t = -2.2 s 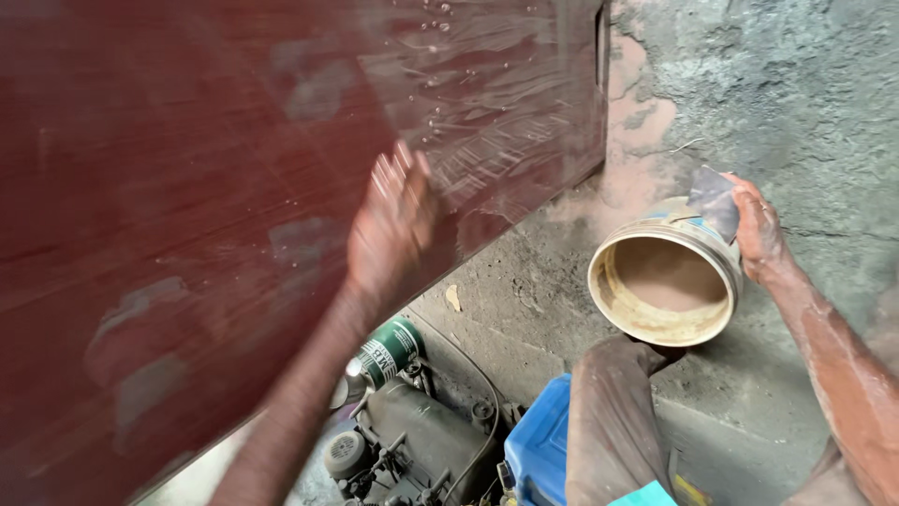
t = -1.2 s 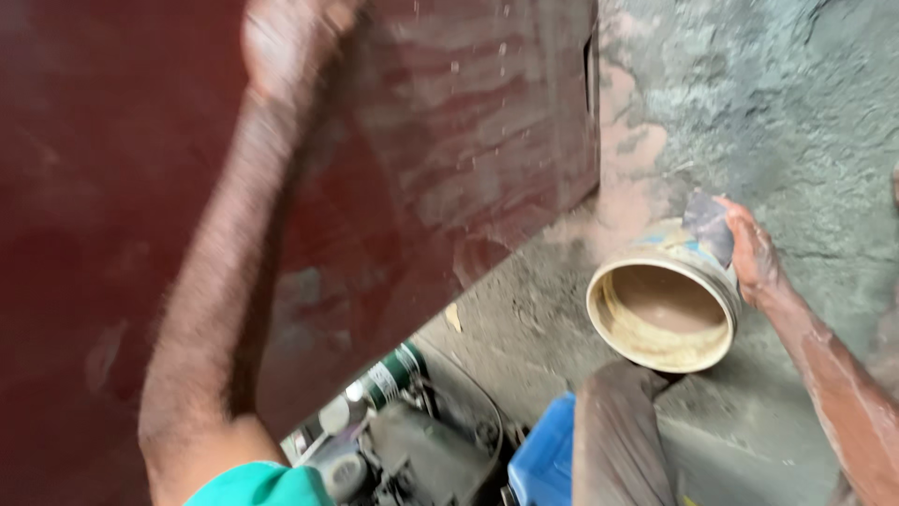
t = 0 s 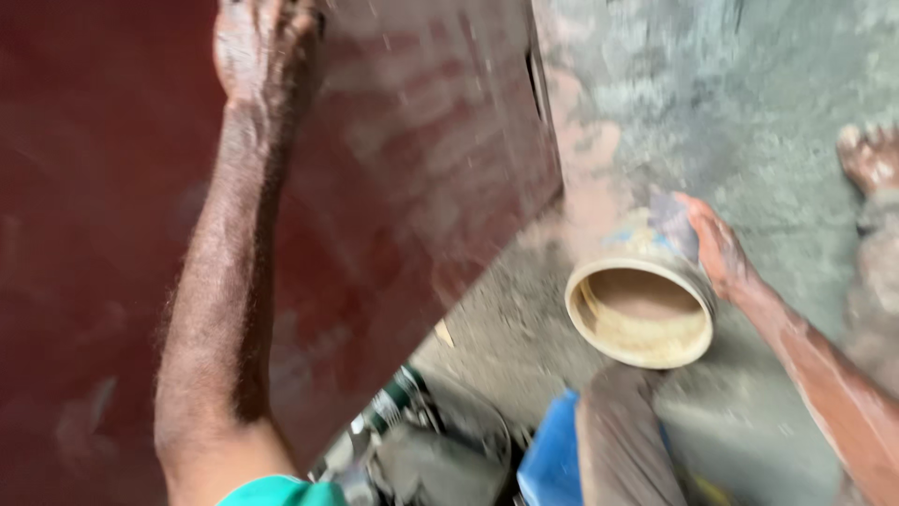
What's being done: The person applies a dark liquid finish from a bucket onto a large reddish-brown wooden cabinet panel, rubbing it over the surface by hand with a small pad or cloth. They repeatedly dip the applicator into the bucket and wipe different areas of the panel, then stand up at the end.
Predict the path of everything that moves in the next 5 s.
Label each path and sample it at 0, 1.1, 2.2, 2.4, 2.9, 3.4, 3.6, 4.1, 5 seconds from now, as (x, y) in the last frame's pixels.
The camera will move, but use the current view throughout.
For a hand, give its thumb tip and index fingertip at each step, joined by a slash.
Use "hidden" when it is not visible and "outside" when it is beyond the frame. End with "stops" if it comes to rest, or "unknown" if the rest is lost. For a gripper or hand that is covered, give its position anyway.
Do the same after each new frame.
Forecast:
gray sandpaper sheet: (674, 225) (697, 234) (753, 241) (754, 237) (724, 212) (728, 214) (748, 211) (720, 209) (744, 218)
dark crumpled cloth: hidden (261, 489) (689, 295) hidden hidden hidden hidden hidden hidden
left hand: (299, 53)/(308, 8) (275, 445)/(250, 416) (697, 274)/(699, 276) (699, 261)/(695, 261) (340, 258)/(324, 234) (437, 105)/(426, 61) (507, 217)/(506, 187) outside (517, 224)/(526, 206)
right hand: (696, 213)/(676, 198) (725, 219)/(697, 208) (778, 225)/(749, 211) (778, 223)/(749, 209) (752, 199)/(724, 183) (765, 200)/(733, 186) (778, 198)/(748, 181) (751, 195)/(722, 182) (781, 203)/(746, 191)

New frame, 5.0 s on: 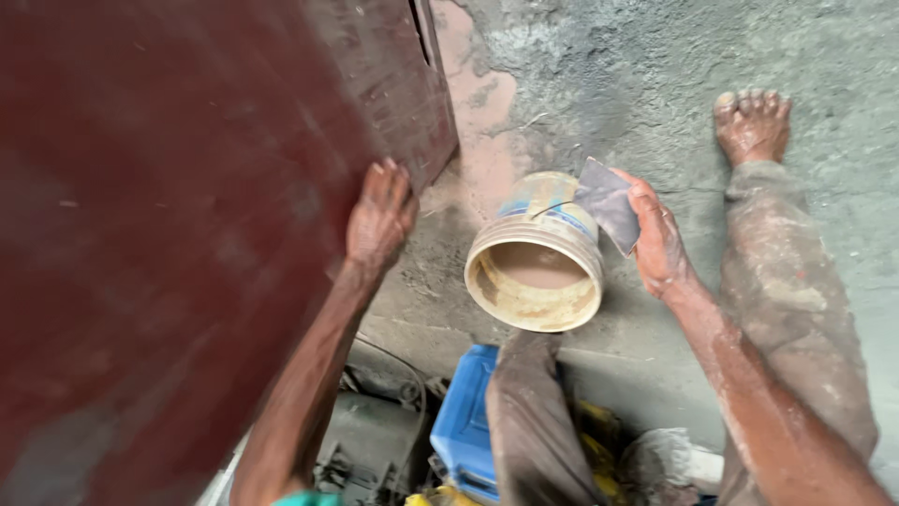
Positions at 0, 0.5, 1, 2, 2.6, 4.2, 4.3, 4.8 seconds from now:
gray sandpaper sheet: (608, 204) (595, 186) (595, 195) (605, 201) (627, 215) (627, 201) (632, 200) (613, 192)
left hand: (390, 210)/(398, 187) outside unknown
right hand: (639, 191)/(611, 174) (621, 172)/(596, 156) (623, 187)/(602, 172) (638, 192)/(612, 175) (660, 206)/(631, 187) (661, 191)/(633, 173) (665, 190)/(636, 171) (647, 179)/(618, 166)

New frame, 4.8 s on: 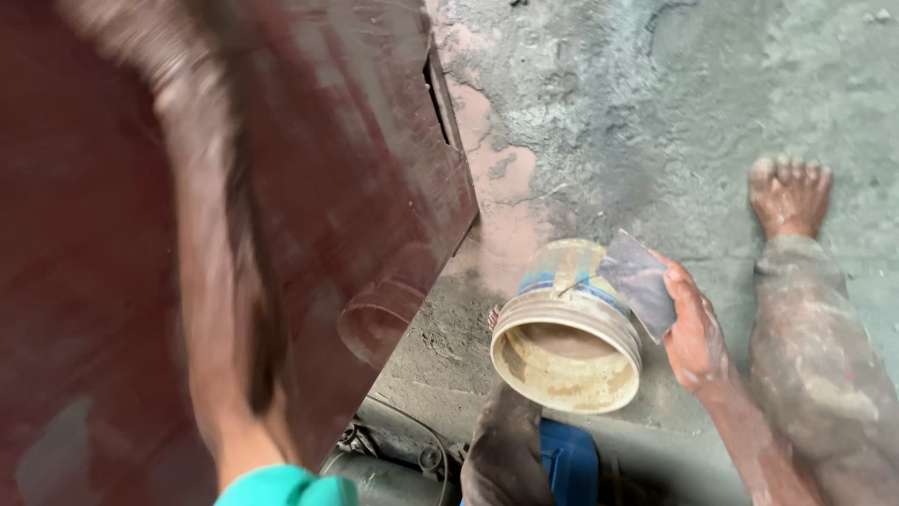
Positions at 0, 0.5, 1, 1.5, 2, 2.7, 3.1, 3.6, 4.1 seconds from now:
gray sandpaper sheet: (639, 282) (656, 286) (658, 288) (669, 298) (698, 328) (651, 298) (560, 277) hidden hidden
dark crumpled cloth: hidden hidden hidden hidden hidden (502, 281) (501, 298) (502, 306) hidden
right hand: (675, 273)/(642, 253) (695, 278)/(660, 255) (701, 281)/(665, 256) (716, 291)/(680, 273) (751, 323)/(712, 300) (653, 311)/(655, 264) (556, 288)/(559, 259) (461, 252)/(452, 237) (410, 163)/(415, 138)

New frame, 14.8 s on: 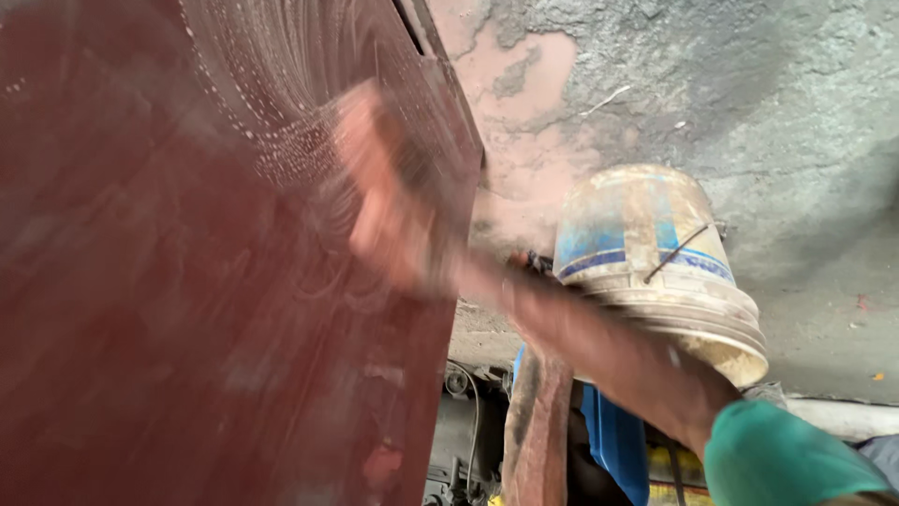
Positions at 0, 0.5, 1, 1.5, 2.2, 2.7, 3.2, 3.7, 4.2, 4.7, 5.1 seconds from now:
dark crumpled cloth: (538, 263) (529, 287) (525, 288) (529, 284) (527, 282) (532, 277) (533, 273) (534, 274) (535, 267) (528, 281) (533, 278)
right hand: (369, 155)/(368, 83) (431, 96)/(452, 69) (437, 115)/(452, 77) (447, 119)/(455, 91) (446, 124)/(447, 94) (455, 117)/(458, 86) (451, 128)/(453, 112) (456, 123)/(454, 97) (442, 238)/(468, 184) (453, 128)/(462, 91) (455, 129)/(456, 106)

